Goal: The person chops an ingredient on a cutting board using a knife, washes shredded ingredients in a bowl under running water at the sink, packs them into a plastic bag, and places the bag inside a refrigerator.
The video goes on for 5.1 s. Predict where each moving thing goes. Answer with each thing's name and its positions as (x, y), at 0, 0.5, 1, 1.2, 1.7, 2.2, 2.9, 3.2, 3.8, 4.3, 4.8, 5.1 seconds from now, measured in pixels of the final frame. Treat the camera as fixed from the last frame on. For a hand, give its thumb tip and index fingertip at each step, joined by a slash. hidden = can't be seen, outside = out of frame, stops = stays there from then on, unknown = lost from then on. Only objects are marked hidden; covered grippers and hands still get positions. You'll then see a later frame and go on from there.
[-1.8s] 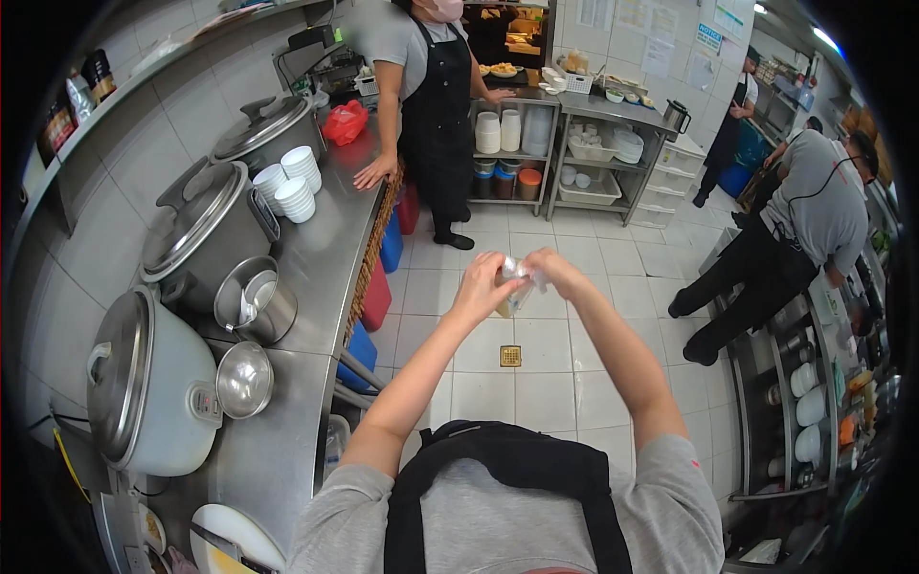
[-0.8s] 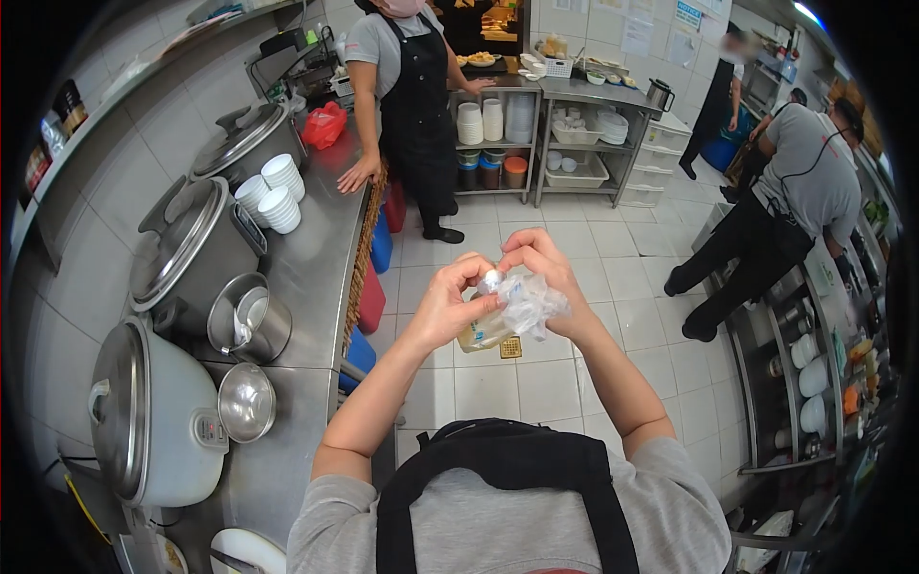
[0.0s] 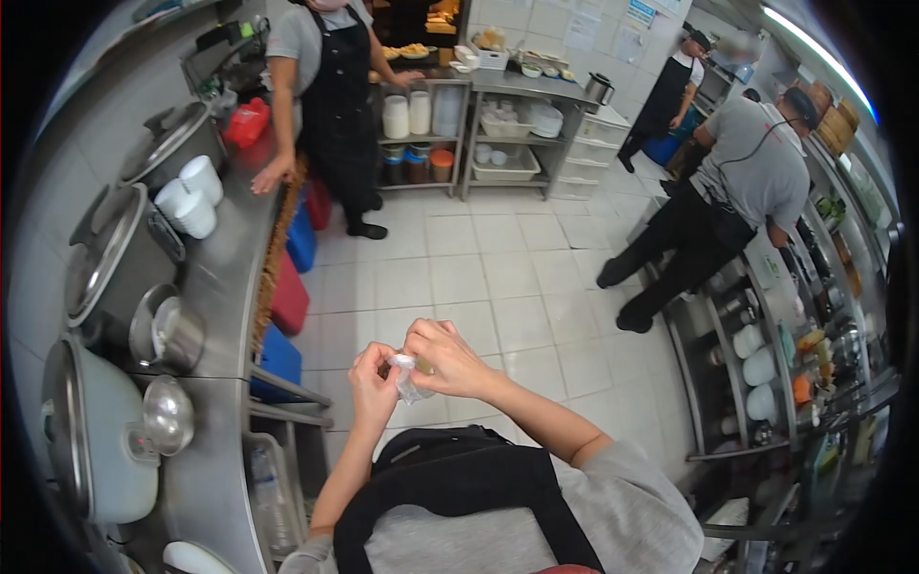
clear plastic bag of yellow shreds: (409, 383) (524, 363) (522, 373) (511, 412) outside outside (453, 373) (455, 330) (357, 271) (299, 267) (332, 280) (339, 393)
left hand: (396, 362)/(391, 358) (522, 351)/(514, 345) (498, 354)/(494, 350) (474, 396)/(460, 392) outside outside (427, 351)/(411, 331) (443, 299)/(439, 279) (324, 234)/(336, 233) (262, 265)/(284, 241) (314, 307)/(292, 260) (316, 451)/(306, 371)
right hand: (414, 372)/(415, 356) (531, 345)/(538, 335) (543, 361)/(535, 357) (502, 390)/(493, 391) outside outside (440, 337)/(426, 336) (434, 233)/(428, 245) (393, 156)/(359, 153) (312, 251)/(307, 225) (345, 275)/(337, 263) (353, 371)/(326, 349)

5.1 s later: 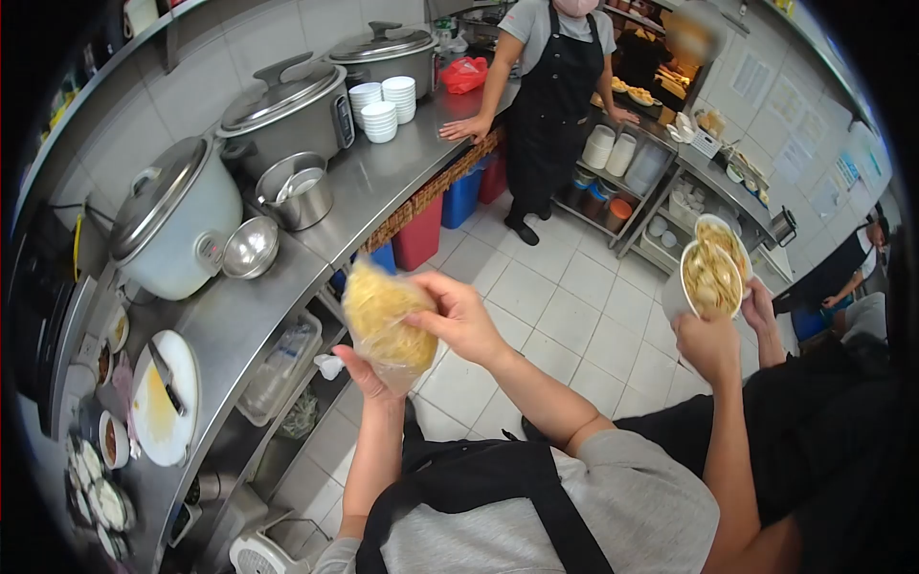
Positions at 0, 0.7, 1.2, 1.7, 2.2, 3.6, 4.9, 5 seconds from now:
clear plastic bag of yellow shreds: (388, 320) outside outside hidden hidden hidden hidden hidden
left hand: (333, 346)/(379, 288) outside/(250, 560) unknown
right hand: (409, 309)/(403, 279) (245, 558)/(235, 539) outside unknown

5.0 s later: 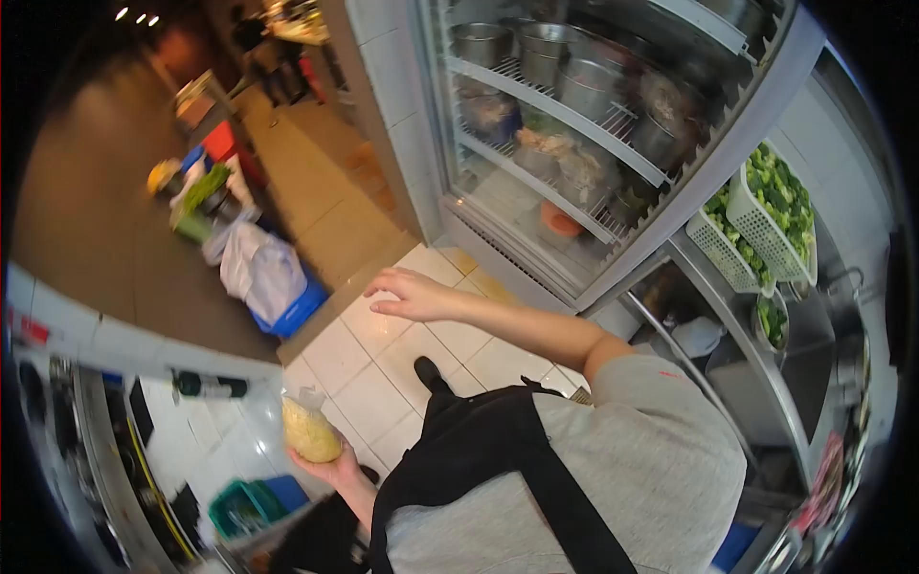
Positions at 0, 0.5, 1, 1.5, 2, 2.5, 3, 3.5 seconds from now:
clear plastic bag of yellow shreds: (310, 428) (266, 172) (265, 160) (307, 100) (390, 153) (614, 197) (618, 216) (614, 213)
glass refrigerator door: (582, 129) (582, 129) (578, 76) (622, 44) (596, 486) (617, 528) (638, 529) (647, 550)
left hand: (287, 443)/(296, 420) (240, 181)/(257, 174) (250, 164)/(263, 165) (305, 98)/(322, 102) (402, 158)/(419, 162) (622, 203)/(631, 194) (600, 225)/(610, 227) (569, 245)/(576, 244)
right hand: (375, 307)/(368, 293) (402, 111)/(399, 97) (417, 107)/(424, 100) (367, 144)/(377, 137) (346, 285)/(362, 286) (351, 440)/(374, 431) (368, 495)/(391, 485) (377, 489)/(402, 482)

